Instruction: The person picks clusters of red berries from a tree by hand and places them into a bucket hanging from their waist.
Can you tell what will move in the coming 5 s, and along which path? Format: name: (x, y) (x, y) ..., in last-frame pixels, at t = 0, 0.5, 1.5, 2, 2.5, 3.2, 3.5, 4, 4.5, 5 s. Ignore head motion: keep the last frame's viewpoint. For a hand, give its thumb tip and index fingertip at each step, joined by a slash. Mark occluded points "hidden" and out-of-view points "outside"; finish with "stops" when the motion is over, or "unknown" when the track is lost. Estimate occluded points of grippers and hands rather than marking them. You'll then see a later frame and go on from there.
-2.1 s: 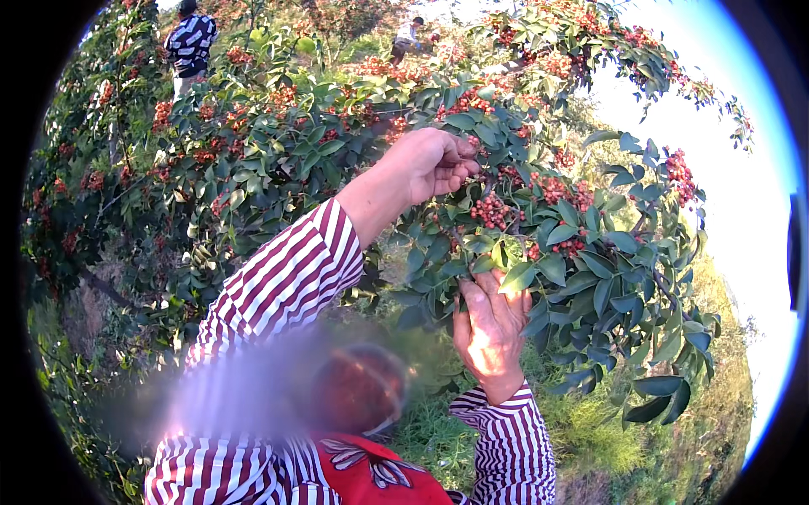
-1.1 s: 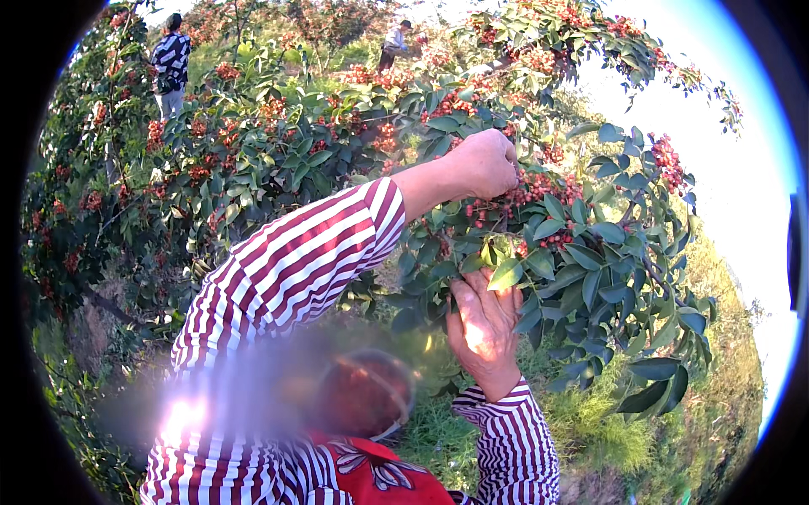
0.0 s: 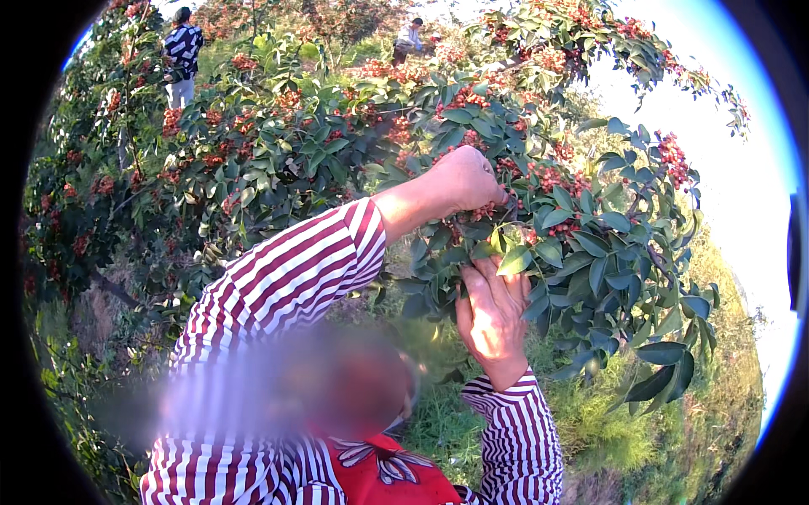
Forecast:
leafy berry branch: (584, 236) (586, 232) (587, 245) (586, 230) (608, 252) (590, 239) (593, 243) (599, 240) (592, 238) (587, 249)
bunch of red berries: (487, 208) (513, 196) (463, 172) (433, 159) (449, 171) (470, 188) (478, 194) (496, 207) (513, 220) (529, 232)
left hand: (501, 201)/(487, 201) (540, 178)/(523, 183) (459, 100)/(460, 97) (449, 143)/(446, 143) (552, 245)/(556, 232) (523, 205)/(511, 208) (501, 177)/(492, 188) (558, 235)/(571, 226) (557, 211)/(555, 205) (527, 209)/(520, 202)
right hand: (469, 294)/(468, 271) (472, 295)/(470, 267) (466, 289)/(468, 265) (506, 280)/(529, 245) (496, 295)/(505, 267) stops

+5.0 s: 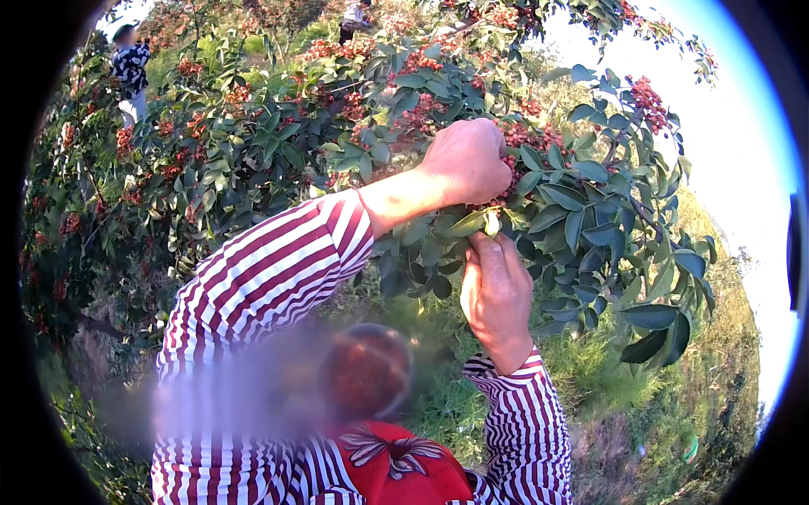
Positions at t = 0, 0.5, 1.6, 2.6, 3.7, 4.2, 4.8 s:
leafy berry branch: (562, 199) (567, 185) (594, 165) (589, 179) (586, 184) (580, 176) (571, 178)
bunch of red berries: (499, 189) (498, 166) (523, 148) (520, 152) (516, 156) (514, 156) (520, 154)
left hand: (495, 166)/(487, 160) (492, 155)/(488, 160) (529, 139)/(518, 139) (531, 144)/(518, 141) (514, 148)/(502, 138) (506, 149)/(503, 145) (501, 137)/(498, 131)
right hand: (476, 257)/(478, 234) (485, 265)/(486, 235) (514, 157)/(549, 146) (504, 168)/(523, 187) (543, 205)/(552, 195) (527, 186)/(531, 189) (530, 226)/(536, 223)

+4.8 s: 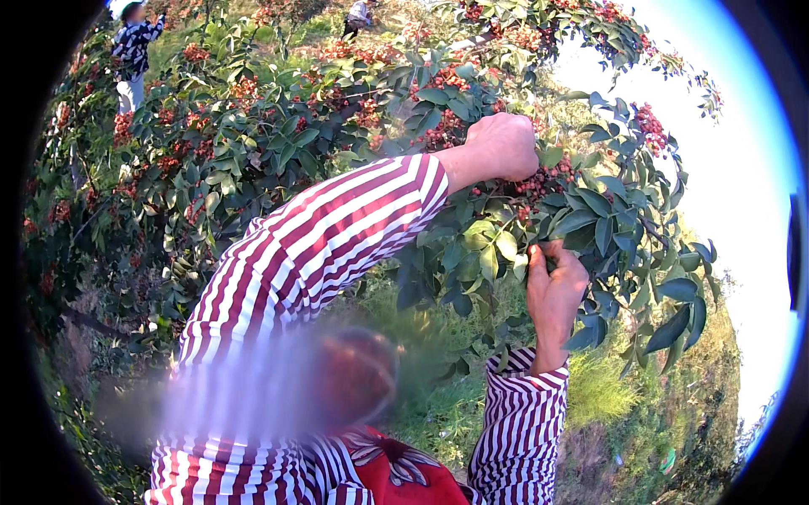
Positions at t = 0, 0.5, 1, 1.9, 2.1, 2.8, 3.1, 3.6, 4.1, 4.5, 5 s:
bunch of red berries: (533, 182) (538, 173) (520, 186) (532, 204) (453, 86) (462, 236) (439, 297) (342, 340) (381, 387) hidden hidden
small sprig of green leaves: hidden hidden (557, 312) (515, 399) (526, 411) hidden hidden hidden hidden hidden hidden
left hand: (517, 164)/(514, 156) (526, 159)/(522, 153) (513, 163)/(507, 154) (530, 183)/(529, 177) (465, 76)/(460, 79) (468, 211)/(475, 213) (448, 284)/(449, 284) (350, 329)/(354, 331) (391, 373)/(392, 373) (337, 375)/(334, 379) (376, 393)/(367, 385)
right hand: (538, 253)/(543, 250) (546, 252)/(550, 252) (541, 291)/(550, 294) (519, 383)/(528, 384) (532, 399)/(536, 398) (517, 373)/(553, 326) (443, 318)/(447, 293) (413, 417)/(415, 418) (399, 400)/(391, 411) (384, 436)/(384, 447) (445, 443)/(453, 441)

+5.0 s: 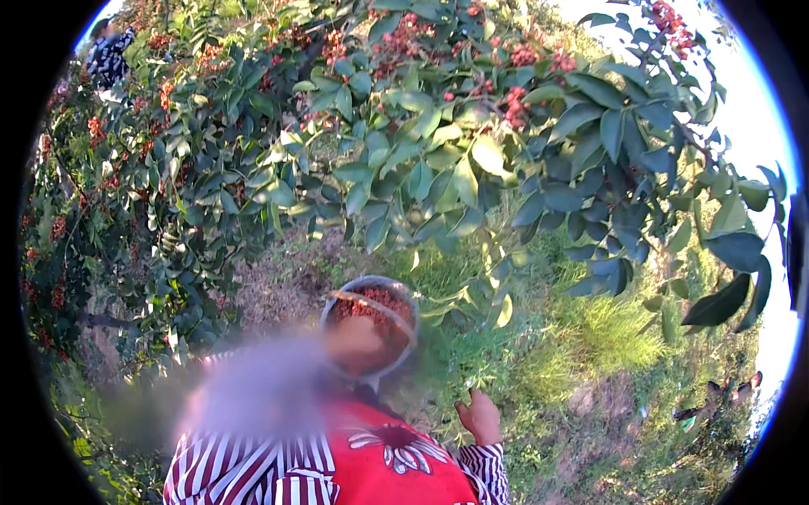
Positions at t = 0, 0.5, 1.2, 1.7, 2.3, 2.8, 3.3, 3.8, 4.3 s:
leafy berry branch: (588, 126) (588, 126) (594, 119) (599, 125) (610, 124) (602, 130) (610, 138) (590, 119) (594, 125)
left hand: (383, 347)/(376, 338) (451, 157)/(466, 142) (508, 114)/(516, 110) (527, 75)/(529, 73) (521, 65)/(522, 56) (485, 54)/(504, 63) (519, 121)/(525, 108) (480, 66)/(493, 63) outside
right hand: (460, 398)/(469, 395) (529, 291)/(535, 271) (536, 188)/(542, 169) (533, 129)/(538, 120) (539, 123)/(531, 125) (542, 123)/(540, 118) (562, 118)/(557, 117) (532, 122)/(534, 117) unknown

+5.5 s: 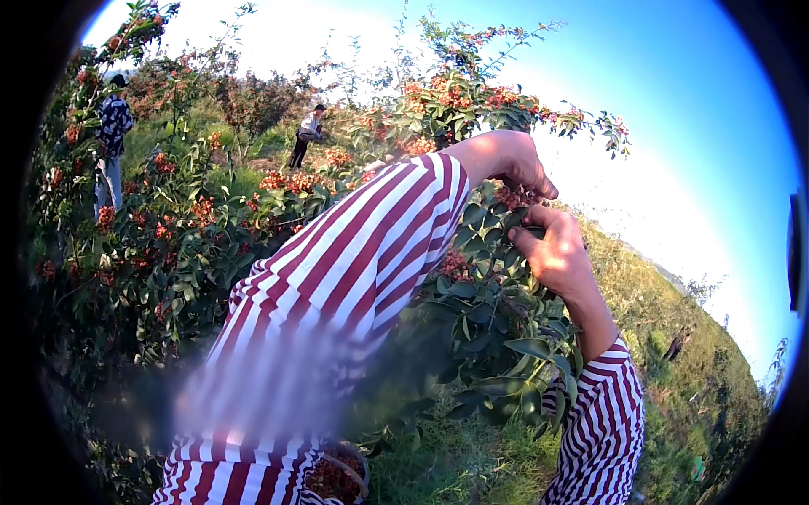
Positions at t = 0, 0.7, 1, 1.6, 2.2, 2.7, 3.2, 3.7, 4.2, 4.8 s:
leafy berry branch: (506, 297) (494, 307) (497, 296) (493, 322) (494, 303) (493, 296) (498, 303) (493, 309) (493, 290) (444, 292)
bunch of red berries: (516, 197) (516, 228) (510, 207) (510, 245) (523, 222) (408, 184) (484, 237) (483, 210) (482, 185) (361, 343)
left hand: (556, 199)/(527, 193) (503, 221)/(508, 213) (496, 203)/(495, 200) (502, 237)/(496, 241) (519, 197)/(512, 200) (403, 161)/(399, 165) (511, 221)/(514, 217) (534, 237)/(533, 234) (482, 157)/(486, 158) (360, 312)/(370, 311)
right hand: (515, 237)/(525, 217) (521, 256)/(532, 246) (537, 238)/(543, 235) (536, 276)/(543, 278) (541, 267)/(544, 262) (548, 263)/(553, 265) (547, 269)/(550, 267) (548, 264)/(551, 265) (558, 260)/(560, 260) (425, 467)/(473, 414)

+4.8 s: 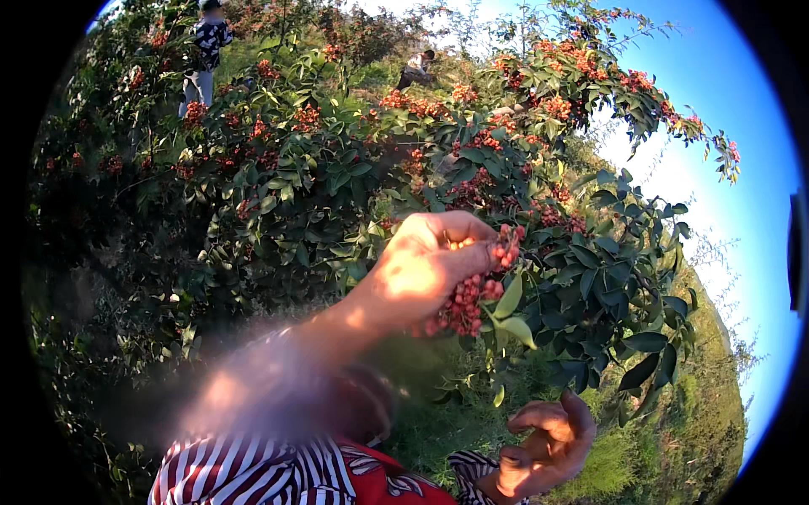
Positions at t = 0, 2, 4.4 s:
bunch of red berries: (474, 290) (345, 403) hidden
left hand: (491, 255)/(500, 257) (350, 393)/(349, 394) (438, 206)/(438, 201)
right hand: (497, 446)/(568, 400) (441, 488)/(439, 488) (476, 195)/(461, 184)

